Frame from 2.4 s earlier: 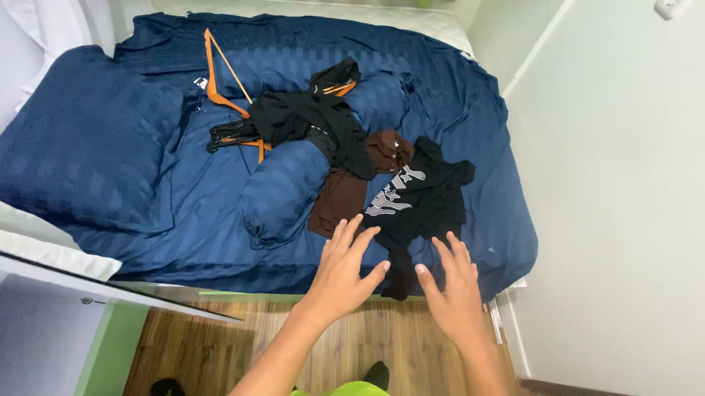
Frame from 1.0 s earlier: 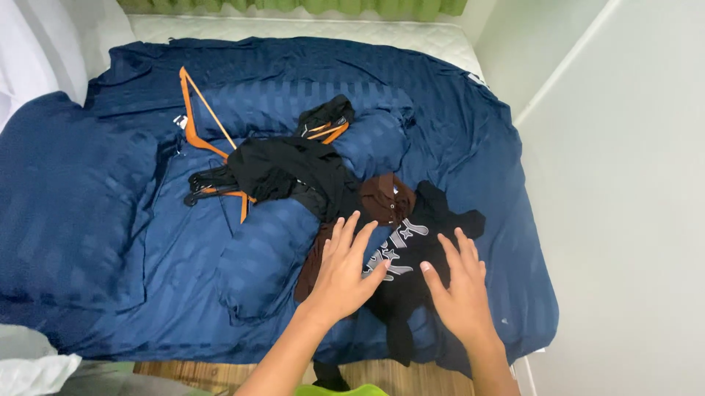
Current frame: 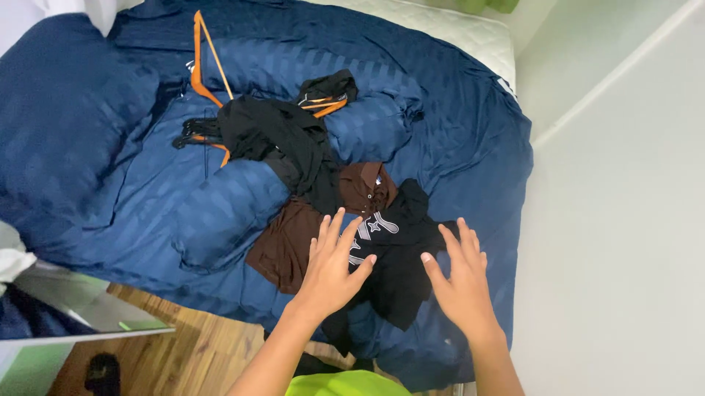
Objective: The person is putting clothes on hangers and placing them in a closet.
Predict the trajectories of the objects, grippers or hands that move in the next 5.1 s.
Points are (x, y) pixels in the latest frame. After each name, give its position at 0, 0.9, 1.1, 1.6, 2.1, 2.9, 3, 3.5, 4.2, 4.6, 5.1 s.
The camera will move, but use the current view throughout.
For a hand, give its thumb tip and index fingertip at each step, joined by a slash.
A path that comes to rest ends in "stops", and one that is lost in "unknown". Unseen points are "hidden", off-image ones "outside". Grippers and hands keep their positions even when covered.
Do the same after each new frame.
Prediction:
black shirt with white graphic: (397, 259) (397, 259) (397, 259) (397, 259) (397, 259) (393, 257) (396, 252) (407, 226) (416, 238) stops
left hand: (371, 261)/(358, 219) (383, 286)/(368, 245) (385, 284)/(372, 243) (383, 256)/(375, 222) (376, 254)/(375, 231) (365, 223)/(364, 221) (368, 217)/(367, 215) (374, 166)/(371, 163) (361, 198)/(349, 168) (289, 198)/(273, 171) (241, 186)/(223, 163)
right hand: (427, 257)/(443, 226) (428, 279)/(441, 249) (417, 279)/(431, 250) (407, 259)/(420, 235) (401, 254)/(405, 233) (427, 243)/(432, 239) (434, 240)/(439, 237) (469, 209)/(474, 204) (409, 213)/(416, 195) (349, 202)/(353, 185) (280, 188)/(282, 170)

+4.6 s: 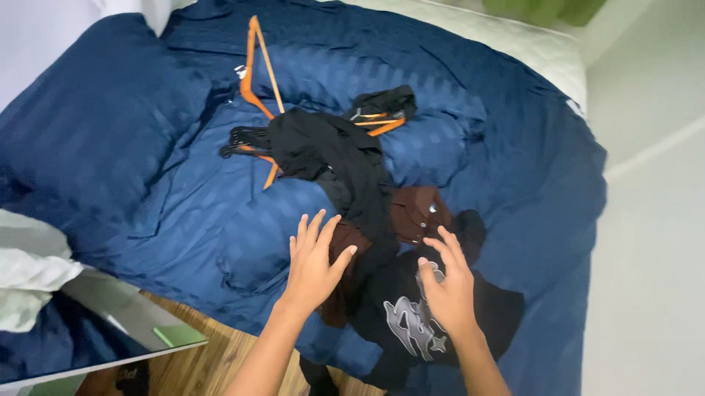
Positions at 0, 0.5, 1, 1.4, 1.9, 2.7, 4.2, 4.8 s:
plain black shirt: (328, 160) (328, 160) (328, 160) (338, 140) (332, 156) (327, 173) (370, 200) (370, 200)
left hand: (352, 251)/(336, 218) (294, 225)/(277, 198) (292, 195)/(280, 174) (293, 192)/(285, 172) (298, 199)/(300, 191) (350, 239)/(346, 229) (478, 298)/(480, 280) (394, 267)/(394, 244)
right hand: (422, 262)/(427, 241) (337, 229)/(340, 209) (310, 181)/(317, 161) (322, 173)/(322, 166) (324, 212)/(322, 202) (384, 232)/(384, 221) (525, 310)/(535, 289) (422, 277)/(431, 257)

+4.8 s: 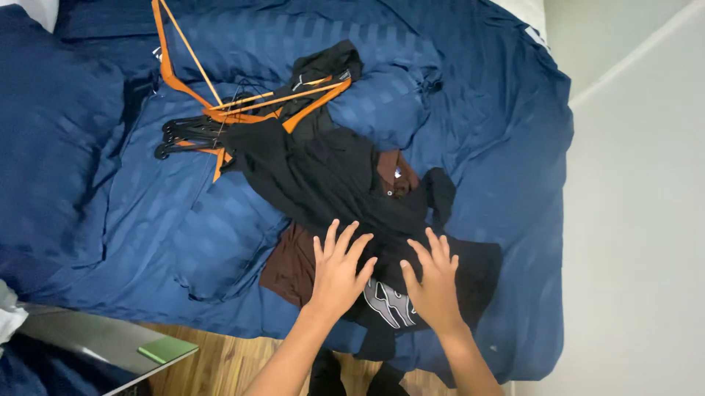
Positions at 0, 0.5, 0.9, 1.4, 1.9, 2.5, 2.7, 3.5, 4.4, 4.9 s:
plain black shirt: (336, 192) (336, 192) (336, 192) (325, 159) (312, 172) (309, 180) stops
wooden hanger: (290, 122) (290, 122) (290, 122) (290, 122) (290, 122) (290, 122) (290, 122) (240, 125) (331, 227) (391, 259)
left hand: (373, 261)/(369, 236) (298, 236)/(290, 212) (238, 207)/(226, 186) (238, 187)/(232, 168) (229, 187)/(230, 187) (237, 168)/(234, 153) (243, 163)/(242, 147) (247, 159)/(241, 145) (332, 241)/(326, 223) (372, 265)/(366, 253)
right hand: (404, 264)/(411, 241) (308, 235)/(313, 208) (265, 197)/(270, 168) (266, 170)/(266, 167) (261, 176)/(252, 171) (265, 153)/(272, 138) (266, 155)/(266, 151) (264, 152)/(266, 147) (359, 214)/(356, 213) (412, 272)/(423, 241)

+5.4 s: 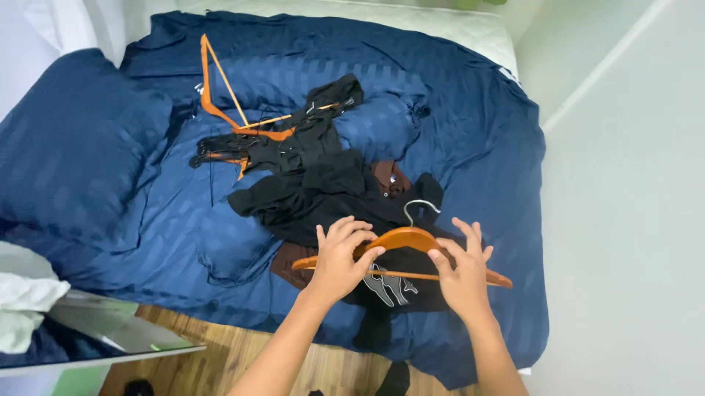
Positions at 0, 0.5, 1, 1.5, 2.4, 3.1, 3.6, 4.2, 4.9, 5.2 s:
wooden hanger: (408, 240) (403, 271) (411, 281) (419, 273) (417, 236) (458, 222) (453, 210) stops
left hand: (382, 252)/(373, 241) (354, 283)/(351, 277) (361, 301)/(357, 297) (379, 342)/(374, 293) (373, 295)/(370, 273) (373, 298)/(369, 276) (369, 295)/(366, 278) (366, 293)/(365, 292) (368, 295)/(372, 274) (369, 293)/(373, 274)
right hand: (432, 252)/(433, 244) (418, 300)/(427, 291) (422, 344)/(454, 307) (435, 338)/(457, 305) (417, 306)/(435, 283) (425, 299)/(451, 286) (411, 291)/(419, 282) (392, 312)/(394, 305) (403, 294)/(407, 280) (405, 288)/(405, 278)

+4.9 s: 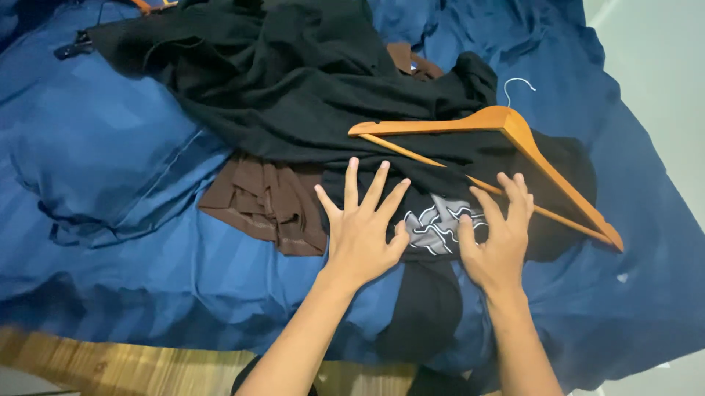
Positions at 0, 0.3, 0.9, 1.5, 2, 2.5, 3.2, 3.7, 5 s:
black shirt with white graphic: (435, 231) (436, 223) (469, 197) (451, 172) (442, 183) (429, 188) (432, 187) (445, 188) (464, 185)
left hand: (401, 226)/(405, 182) (401, 223)/(405, 184) (435, 153)/(440, 122) (419, 111)/(413, 105) (421, 152)/(425, 129) (412, 154)/(405, 144) (413, 148)/(412, 139) (418, 127)/(412, 122) (433, 144)/(430, 136)
right hand: (463, 220)/(472, 191) (467, 210)/(467, 187) (498, 136)/(508, 124) (467, 150)/(467, 137) (450, 164)/(453, 154) (450, 156)/(463, 134) (457, 160)/(458, 141) (464, 174)/(469, 169) (514, 127)/(514, 102)

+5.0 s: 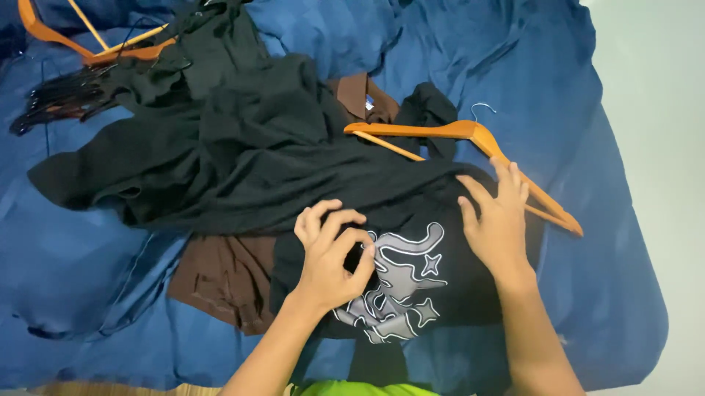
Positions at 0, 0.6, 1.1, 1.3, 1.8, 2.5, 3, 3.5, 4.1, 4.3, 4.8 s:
black shirt with white graphic: (402, 280) (417, 288) (420, 301) (411, 286) (373, 280) (377, 285) (367, 278) (399, 280) (392, 292) (396, 289) (398, 299)
plain black shirt: (264, 160) (264, 160) (264, 160) (264, 160) (264, 160) (266, 156) (276, 157) (290, 169) stops
left hand: (369, 250)/(366, 244) (407, 249)/(408, 230) (418, 266)/(418, 259) (396, 239)/(396, 232) (291, 183)/(285, 174) (356, 221)/(358, 208) (331, 192)/(328, 166) (371, 244)/(364, 208) (360, 248)/(365, 236) (347, 238)/(354, 220) (393, 267)/(394, 252)
right hand: (463, 199)/(462, 176) (440, 254)/(443, 241) (436, 290)/(440, 284) (474, 267)/(470, 256) (460, 235)/(467, 213) (493, 196)/(498, 187) (443, 215)/(449, 200) (554, 234)/(541, 236) (436, 280)/(441, 266) (466, 302)/(471, 282) (409, 286)/(417, 248)

